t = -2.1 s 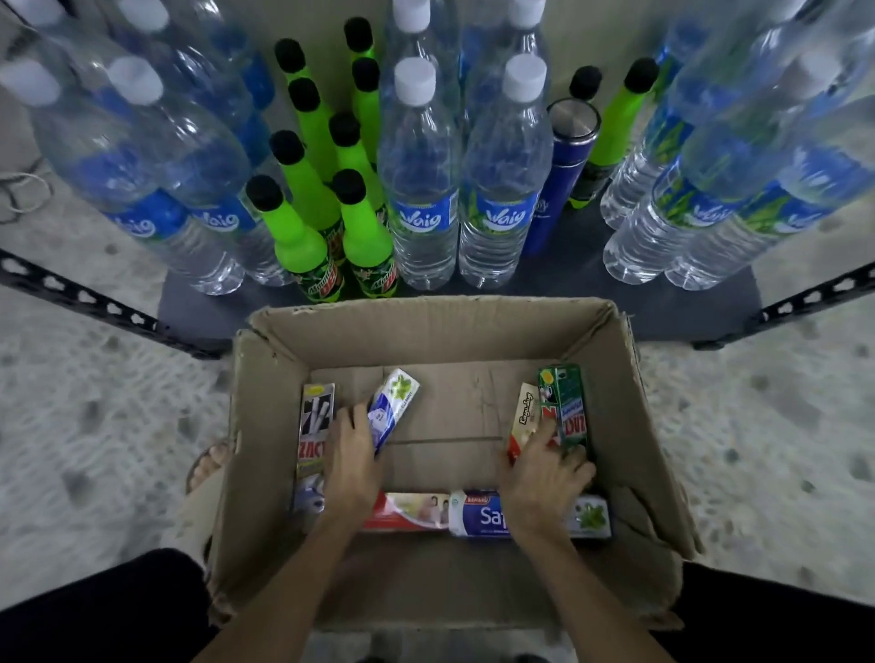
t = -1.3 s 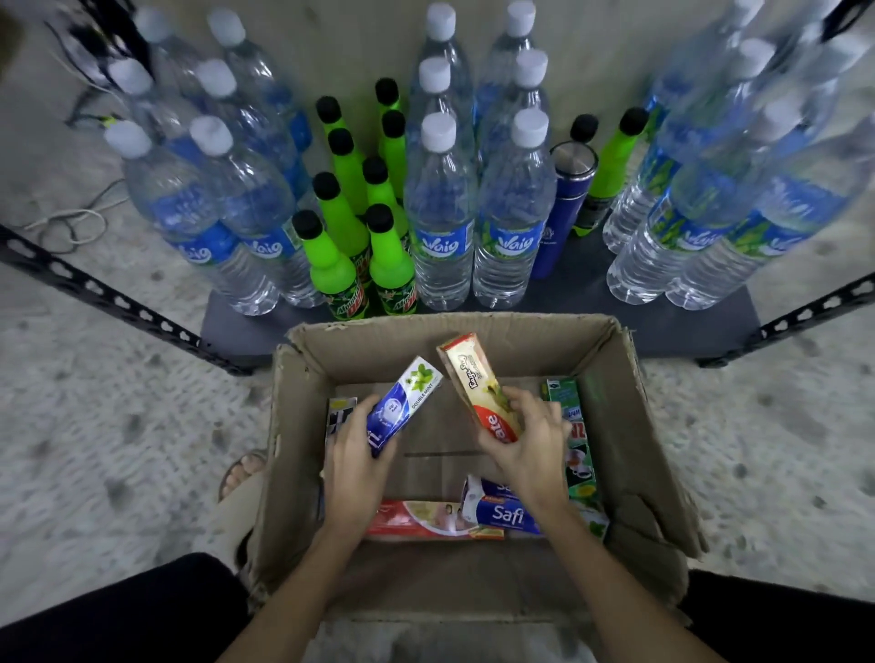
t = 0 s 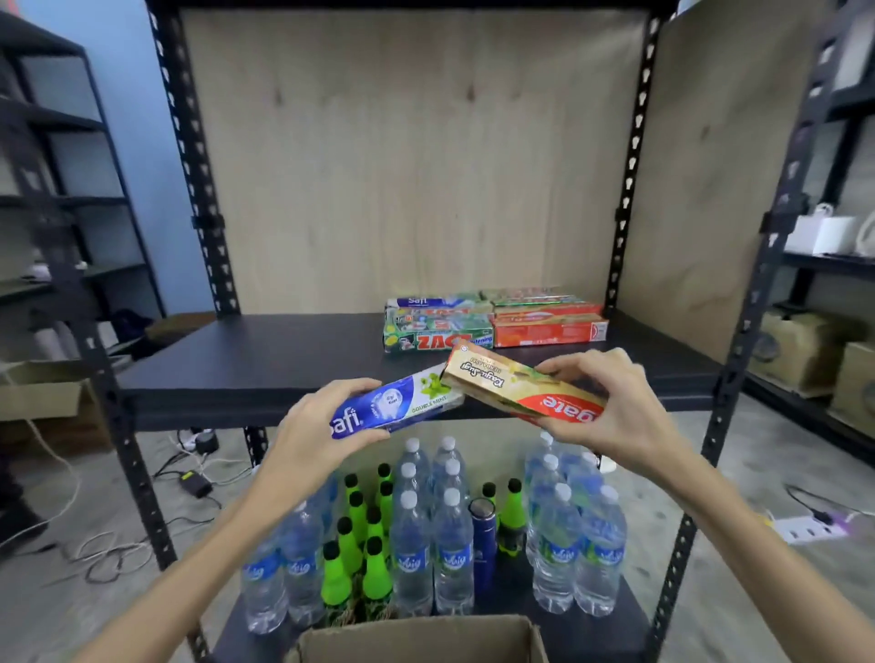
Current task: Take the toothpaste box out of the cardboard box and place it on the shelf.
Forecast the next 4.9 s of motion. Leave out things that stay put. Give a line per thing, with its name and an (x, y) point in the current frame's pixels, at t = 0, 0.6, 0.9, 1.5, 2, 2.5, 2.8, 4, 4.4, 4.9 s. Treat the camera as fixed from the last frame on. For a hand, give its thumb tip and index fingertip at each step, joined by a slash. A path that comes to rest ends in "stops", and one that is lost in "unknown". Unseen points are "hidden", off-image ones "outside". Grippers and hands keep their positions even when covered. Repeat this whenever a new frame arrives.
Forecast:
blue and white Safi toothpaste box: (387, 407) (412, 289) (423, 288) stops
cream and red Colgate toothpaste box: (526, 387) (535, 279) (529, 282) (522, 287) (529, 284) stops
red Colgate toothpaste box with family picture: outside outside outside outside outside outside outside outside (403, 651) (418, 474)
blue and white Safi toothpaste box: outside outside outside outside outside outside outside outside (474, 622) (509, 445)
left hand: (389, 434)/(378, 385) (420, 291)/(421, 272) (432, 281)/(432, 273) (453, 283)/(444, 265) (478, 307)/(463, 283) (433, 520)/(421, 485) outside outside outside/(378, 631) (393, 496)/(390, 446)
right hand: (544, 424)/(542, 371) (550, 280)/(541, 249) (543, 269)/(529, 251) (527, 278)/(522, 259) (505, 306)/(515, 280) (479, 517)/(493, 477) outside/(501, 656) outside outside/(478, 609) (530, 479)/(510, 425)

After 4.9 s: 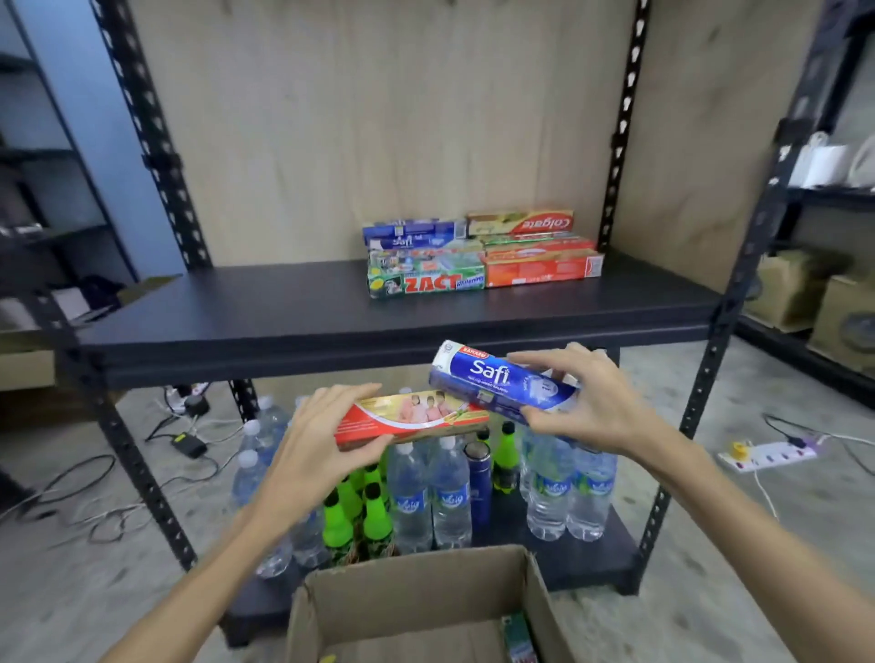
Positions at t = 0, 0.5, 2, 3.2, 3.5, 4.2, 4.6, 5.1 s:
red Colgate toothpaste box with family picture: (413, 416) (427, 259) (416, 234) stops
blue and white Safi toothpaste box: (506, 381) (533, 234) stops
silver and black Zact Smokers toothpaste box: outside outside outside outside outside outside outside (402, 606)
green Zact Whitening toothpaste box: (515, 652) (515, 652) (515, 652) (515, 652) (520, 661) outside outside (482, 592)
left hand: (387, 440)/(382, 389) (404, 280)/(395, 248) (438, 238)/(424, 212) outside outside outside outside (407, 633)/(392, 598)
right hand: (529, 414)/(507, 361) (552, 251)/(542, 216) (497, 245)/(506, 213) outside/(521, 648) outside/(531, 657) outside/(495, 647) outside/(492, 643) (485, 627)/(506, 574)

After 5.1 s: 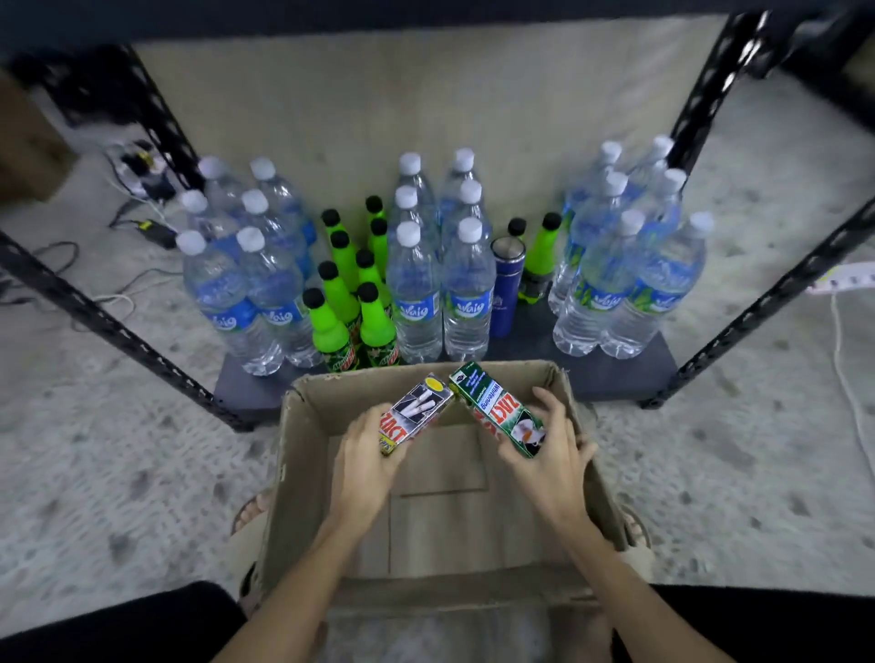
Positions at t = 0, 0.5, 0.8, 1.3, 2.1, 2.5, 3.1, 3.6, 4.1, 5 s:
silver and black Zact Smokers toothpaste box: (406, 417) (405, 286) (407, 39) outside outside outside outside outside outside outside
green Zact Whitening toothpaste box: (499, 409) (607, 294) (728, 107) outside outside outside stops
left hand: (411, 445)/(394, 410) (394, 315)/(370, 249) (361, 83)/outside outside outside outside outside outside outside outside
right hand: (501, 446)/(533, 395) (631, 365)/(710, 248) (812, 173)/outside outside outside outside outside outside outside outside

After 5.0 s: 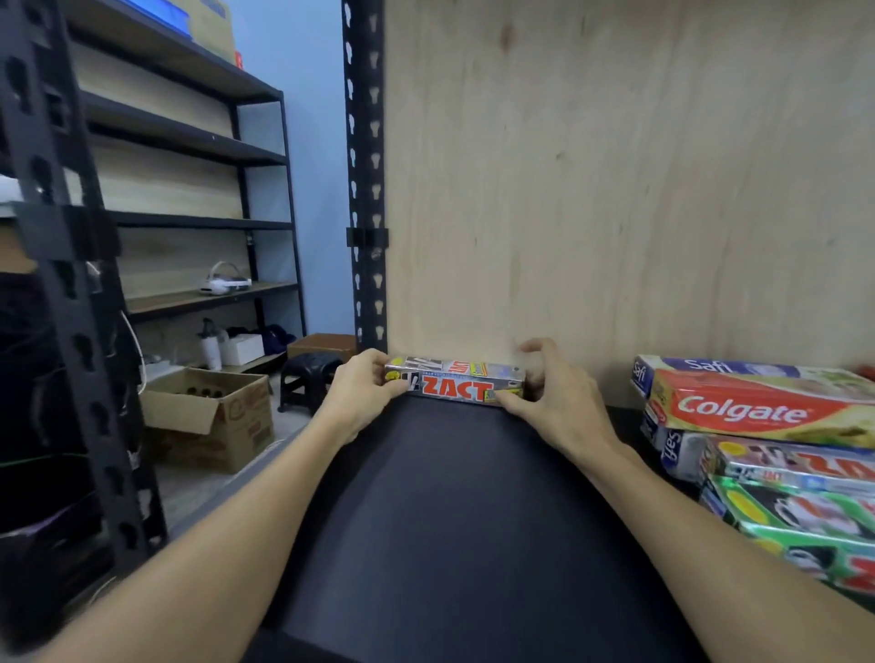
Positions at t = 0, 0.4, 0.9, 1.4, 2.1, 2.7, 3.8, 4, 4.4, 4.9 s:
silver and black Zact Smokers toothpaste box: (800, 465) (800, 465) (800, 465) (789, 464) (429, 425) (431, 461) (441, 459) (444, 445) (449, 400) (450, 394)
left hand: (409, 381)/(394, 364) (453, 408)/(425, 367) (787, 480)/(707, 438) (778, 483)/(695, 431) (350, 453)/(348, 410) (365, 469)/(344, 421) (425, 509)/(425, 429) (396, 478)/(390, 403) (405, 404)/(378, 374) (414, 399)/(400, 375)
right hand: (501, 393)/(523, 350) (542, 419)/(567, 371) outside outside (535, 424)/(538, 403) (519, 487)/(533, 421) (504, 479)/(488, 427) (501, 458)/(536, 384) (477, 427)/(515, 369) (471, 416)/(502, 388)

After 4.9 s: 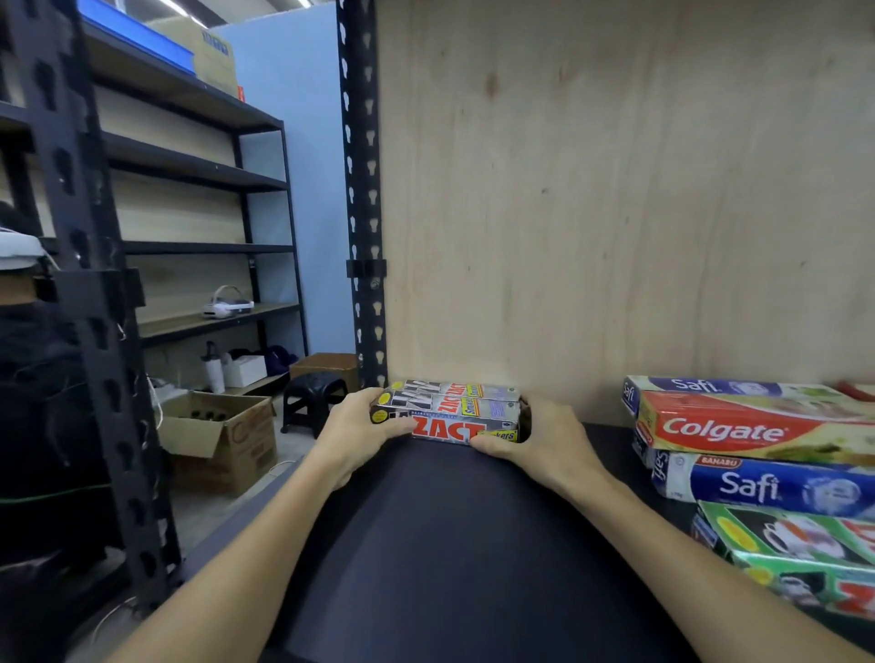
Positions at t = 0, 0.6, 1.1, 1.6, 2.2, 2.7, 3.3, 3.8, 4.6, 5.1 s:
green Zact Whitening toothpaste box: (800, 558) (800, 558) (800, 558) (800, 558) (824, 559) outside outside outside stops
left hand: (414, 422)/(400, 399) (434, 459)/(386, 384) (580, 552)/(513, 449) outside/(800, 497) outside outside outside outside outside outside
right hand: (468, 439)/(499, 409) (494, 468)/(539, 407) (674, 573)/(714, 468) outside outside outside outside outside outside outside

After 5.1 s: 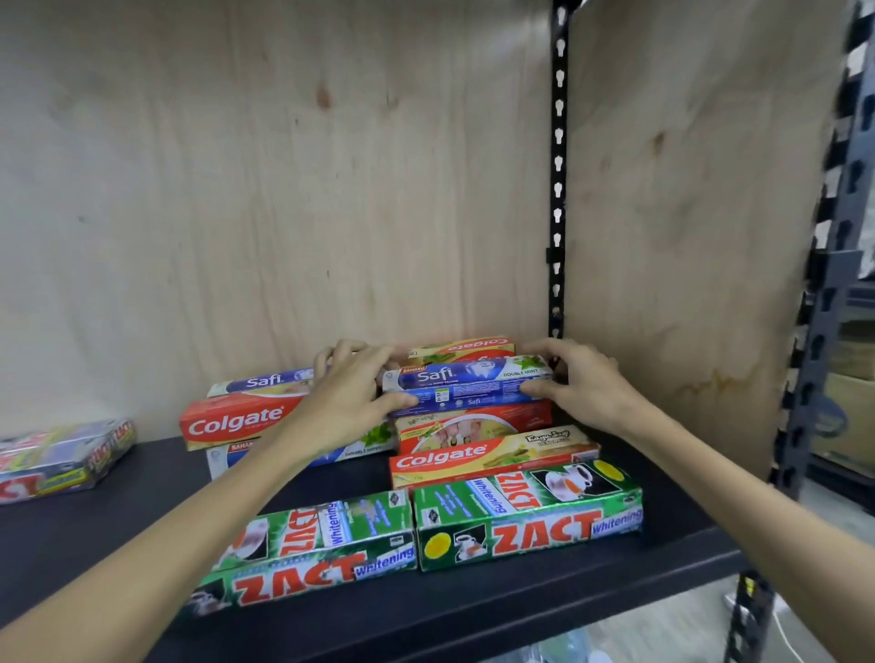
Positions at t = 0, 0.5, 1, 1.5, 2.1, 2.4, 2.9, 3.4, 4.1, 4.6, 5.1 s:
cream and red Colgate toothpaste box: (455, 351) (455, 351) (455, 351) (455, 351) (455, 351) (455, 351) (455, 351) (446, 359) (571, 395) (606, 426) (632, 432)
red Colgate toothpaste box with family picture: (267, 416) (267, 416) (267, 416) (273, 413) (255, 459) (257, 467) (264, 472) stops
blue and white Safi toothpaste box: (468, 383) (352, 431) (294, 498) stops
left hand: (417, 390)/(409, 347) (273, 459)/(273, 412) (171, 459)/(176, 439) (187, 422)/(185, 398) (161, 467)/(171, 439) (173, 474)/(182, 451) (183, 445)/(187, 430) (392, 363)/(383, 342) (496, 372)/(505, 354) (524, 397)/(540, 370) (587, 416)/(561, 353)
right hand: (522, 380)/(522, 344) (414, 427)/(412, 385) (349, 408)/(359, 393) (344, 403)/(352, 367) (339, 447)/(352, 410) (338, 452)/(352, 415) (401, 397)/(404, 394) (486, 356)/(496, 326) (637, 411)/(659, 382) (679, 460)/(724, 394) (696, 473)/(749, 394)

